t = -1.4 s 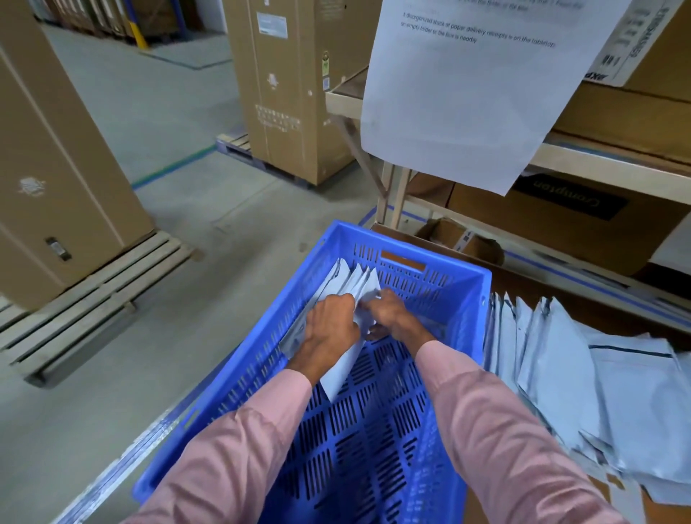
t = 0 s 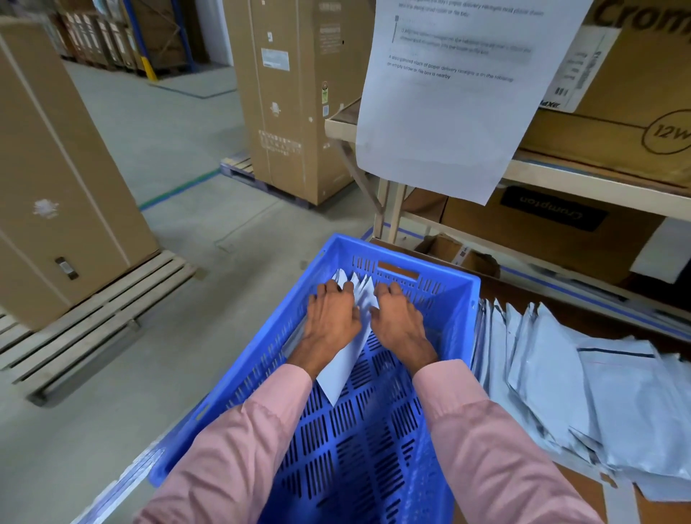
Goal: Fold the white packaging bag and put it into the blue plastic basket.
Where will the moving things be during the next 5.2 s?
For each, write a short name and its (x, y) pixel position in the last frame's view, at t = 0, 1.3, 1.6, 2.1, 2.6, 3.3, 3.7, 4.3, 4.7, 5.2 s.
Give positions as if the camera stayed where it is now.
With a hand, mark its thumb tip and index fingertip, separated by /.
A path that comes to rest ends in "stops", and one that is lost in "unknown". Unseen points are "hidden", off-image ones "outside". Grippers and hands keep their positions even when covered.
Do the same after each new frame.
white packaging bag: (348, 344) (340, 332) stops
white packaging bag with black stripe: (632, 405) (632, 405) (636, 399) (659, 414) (603, 450) (582, 485) (596, 502) outside outside outside
left hand: (353, 306)/(347, 286) (660, 502)/(660, 464) (661, 495)/(661, 455) outside (603, 471)/(604, 460) (552, 509)/(573, 503) outside/(586, 505) (540, 519)/(516, 496) outside/(568, 510) outside/(573, 505)
right hand: (376, 306)/(379, 292) outside outside outside outside outside outside outside outside outside

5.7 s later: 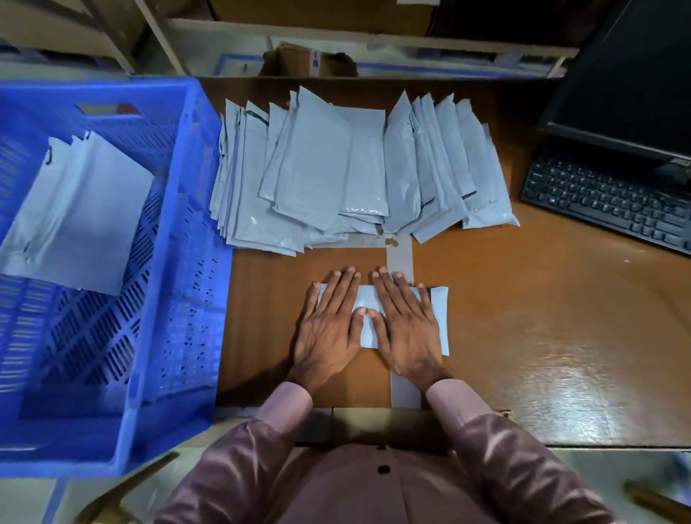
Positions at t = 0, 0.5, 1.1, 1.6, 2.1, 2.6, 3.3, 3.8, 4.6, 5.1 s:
white packaging bag with black stripe: (378, 318) (380, 318) (383, 316) (384, 316) (382, 318) (383, 308) (380, 297) (378, 293) (378, 296) (382, 292)
left hand: (357, 309)/(353, 275) (356, 310)/(352, 278) (376, 314)/(378, 281) (376, 315)/(377, 281) (367, 310)/(371, 276) (352, 302)/(366, 288) (358, 301)/(354, 271) (356, 298)/(354, 266) (358, 299)/(354, 266) (373, 296)/(371, 262)
right hand: (376, 309)/(382, 276) (382, 311)/(385, 279) (406, 315)/(409, 282) (405, 313)/(407, 280) (402, 313)/(405, 282) (421, 298)/(412, 278) (387, 305)/(389, 275) (385, 303)/(388, 269) (393, 301)/(394, 269) (411, 297)/(413, 265)

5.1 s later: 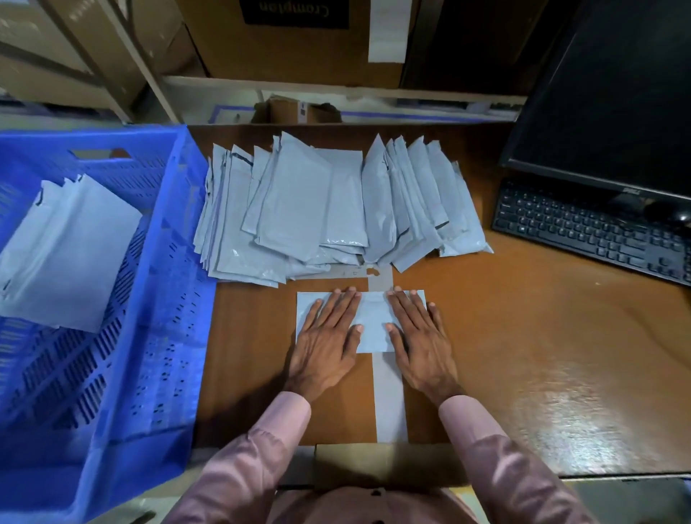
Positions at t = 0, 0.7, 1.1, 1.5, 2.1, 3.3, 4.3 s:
white packaging bag with black stripe: (365, 321) (364, 322) (362, 324) (360, 322) (361, 323) (364, 322) (363, 350)
left hand: (355, 325)/(353, 292) (355, 324)/(355, 295) (336, 327)/(333, 298) (335, 326)/(333, 295) (341, 325)/(337, 295) (357, 325)/(355, 293) (326, 322)/(339, 323)
right hand: (394, 325)/(394, 293) (394, 325)/(395, 295) (365, 328)/(364, 301) (364, 327)/(364, 295) (375, 322)/(376, 293) (386, 323)/(389, 293) (385, 330)/(384, 297)

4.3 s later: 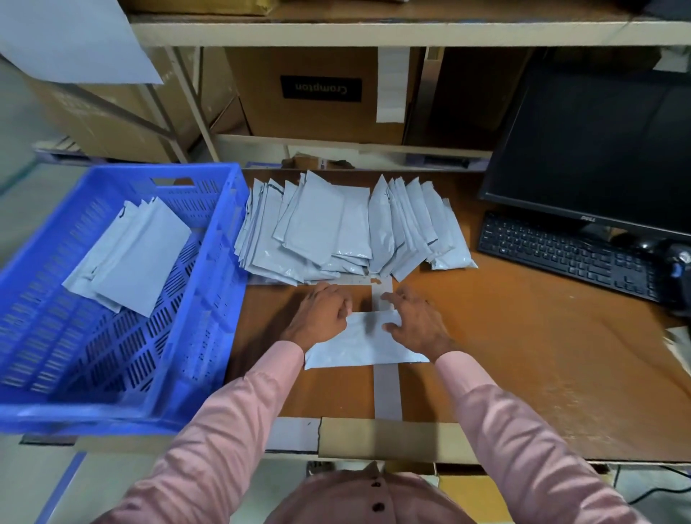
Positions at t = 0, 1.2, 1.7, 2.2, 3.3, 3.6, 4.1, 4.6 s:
white packaging bag with black stripe: (365, 339) (366, 334) (364, 333) (365, 332) (359, 303) (316, 251) (163, 220) (143, 241)
left hand: (335, 313)/(346, 314) (347, 337)/(348, 317) (353, 329)/(352, 302) (354, 329)/(352, 302) (354, 306)/(345, 292) (303, 261)/(294, 263) (140, 210)/(145, 226) (129, 251)/(120, 252)
right hand: (385, 325)/(384, 297) (388, 345)/(389, 330) (376, 334)/(379, 306) (374, 332)/(377, 305) (383, 306)/(370, 291) (338, 238)/(327, 231) (186, 187)/(182, 189) (156, 223)/(147, 200)

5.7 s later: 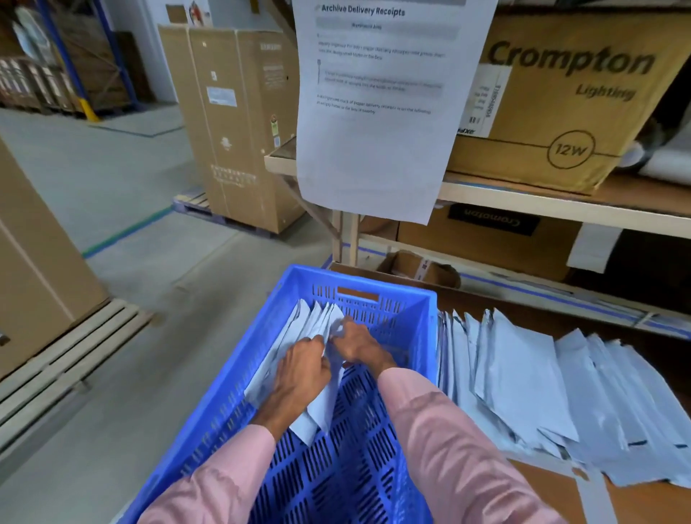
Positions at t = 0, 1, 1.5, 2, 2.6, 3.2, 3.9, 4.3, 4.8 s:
white packaging bag: (526, 376) (526, 376) (526, 376) (526, 376) (526, 376) (526, 376) (526, 376) (527, 379) (540, 378)
left hand: (317, 357)/(317, 356) (314, 363)/(309, 337) (317, 365)/(306, 325) (312, 353)/(307, 326) (311, 351)/(308, 322) (323, 346)/(319, 313) (548, 438)/(535, 389) (525, 423)/(499, 391) (546, 412)/(537, 388)
right hand: (332, 338)/(340, 327) (331, 339)/(341, 329) (334, 338)/(341, 333) (331, 334)/(338, 328) (339, 329)/(350, 323) (350, 337)/(352, 309) (577, 434)/(575, 396) (592, 463)/(588, 424) (554, 443)/(559, 404)

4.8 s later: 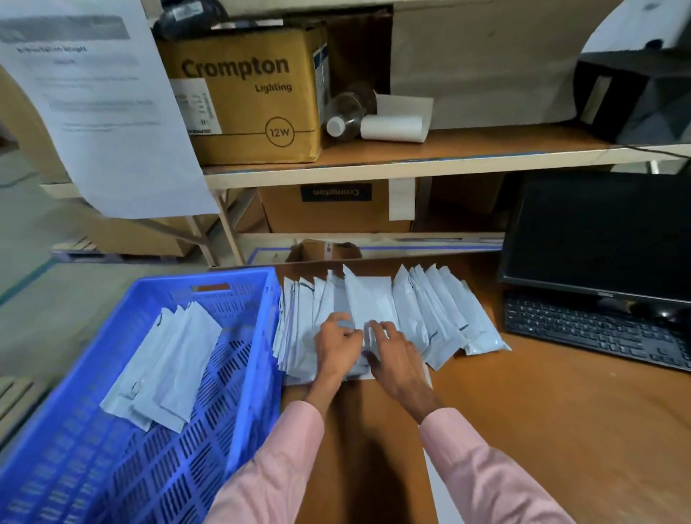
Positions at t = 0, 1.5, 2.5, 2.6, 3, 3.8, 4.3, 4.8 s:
white packaging bag: (363, 310) (413, 330) (431, 430) stops
left hand: (357, 333)/(349, 318) (396, 327)/(398, 308) (419, 424)/(410, 396) (421, 424)/(411, 394) (419, 423)/(413, 394) (434, 425)/(427, 398) stops
right hand: (369, 354)/(369, 324) (461, 336)/(456, 331) (442, 431)/(442, 401) (441, 430)/(442, 399) (442, 430)/(441, 399) (460, 425)/(457, 400) stops

